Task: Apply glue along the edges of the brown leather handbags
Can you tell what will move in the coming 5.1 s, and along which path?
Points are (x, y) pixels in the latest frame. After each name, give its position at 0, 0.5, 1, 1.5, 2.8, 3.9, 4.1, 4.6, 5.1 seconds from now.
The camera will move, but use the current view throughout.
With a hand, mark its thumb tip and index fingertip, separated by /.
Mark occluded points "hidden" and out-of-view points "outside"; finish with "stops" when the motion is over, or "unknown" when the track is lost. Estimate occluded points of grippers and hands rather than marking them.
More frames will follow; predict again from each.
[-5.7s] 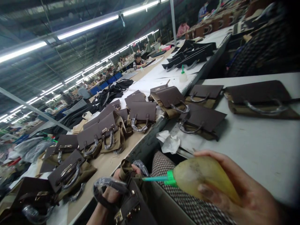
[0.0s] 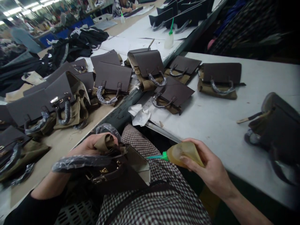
yellow glue bottle with green nozzle: (184, 154) (171, 159) (174, 164) (174, 165) (163, 143) (164, 153) (168, 158) (173, 161) (171, 152)
brown leather handbag with olive lining: (117, 169) (117, 184) (115, 203) (114, 210) (116, 165) (117, 166) (118, 165) (121, 166) (121, 165)
left hand: (111, 153)/(116, 148) (106, 179)/(115, 178) (104, 220)/(117, 218) outside (117, 179)/(124, 178) (113, 180)/(123, 179) (113, 179)/(122, 178) (114, 180)/(125, 179) (116, 178)/(125, 177)
right hand: (182, 155)/(183, 143) (166, 162)/(166, 147) (170, 164)/(169, 152) (170, 167)/(170, 154) (160, 144)/(163, 135) (161, 149)/(162, 148) (163, 154)/(164, 152) (167, 156)/(168, 152) (168, 152)/(170, 144)

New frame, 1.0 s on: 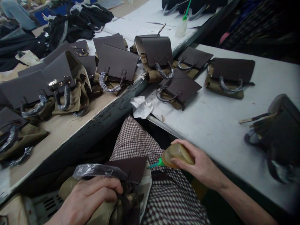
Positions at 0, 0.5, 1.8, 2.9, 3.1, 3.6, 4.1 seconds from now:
yellow glue bottle with green nozzle: (177, 156) (176, 158) (166, 136) (167, 146) (171, 151) (175, 153) (174, 145)
brown leather handbag with olive lining: (117, 189) (117, 195) (118, 154) (119, 155) (119, 154) (123, 155) (123, 154)
left hand: (106, 204)/(120, 203) outside/(118, 211) (118, 166)/(125, 167) (114, 168)/(124, 167) (114, 167)/(124, 166) (115, 168)/(126, 168) (117, 166)/(127, 166)
right hand: (172, 157)/(172, 145) (172, 159)/(172, 147) (163, 137)/(167, 128) (164, 141)/(164, 141) (167, 146)/(166, 145) (171, 149)/(170, 145) (171, 145)/(173, 137)

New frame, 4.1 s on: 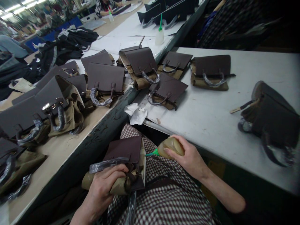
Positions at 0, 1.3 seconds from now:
right hand: (166, 148)/(168, 140) (169, 142)/(171, 137)

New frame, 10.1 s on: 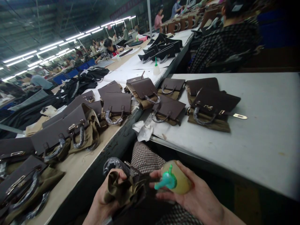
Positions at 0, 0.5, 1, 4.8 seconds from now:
yellow glue bottle with green nozzle: (175, 178) (169, 183) (160, 177) hidden
brown leather handbag with olive lining: (129, 197) (130, 198) (131, 184) hidden
right hand: (175, 161)/(159, 168) (171, 167)/(161, 172) (163, 161)/(153, 170) unknown

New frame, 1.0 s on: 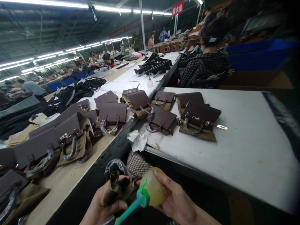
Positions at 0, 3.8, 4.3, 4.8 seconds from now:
yellow glue bottle with green nozzle: (152, 187) hidden hidden (166, 168)

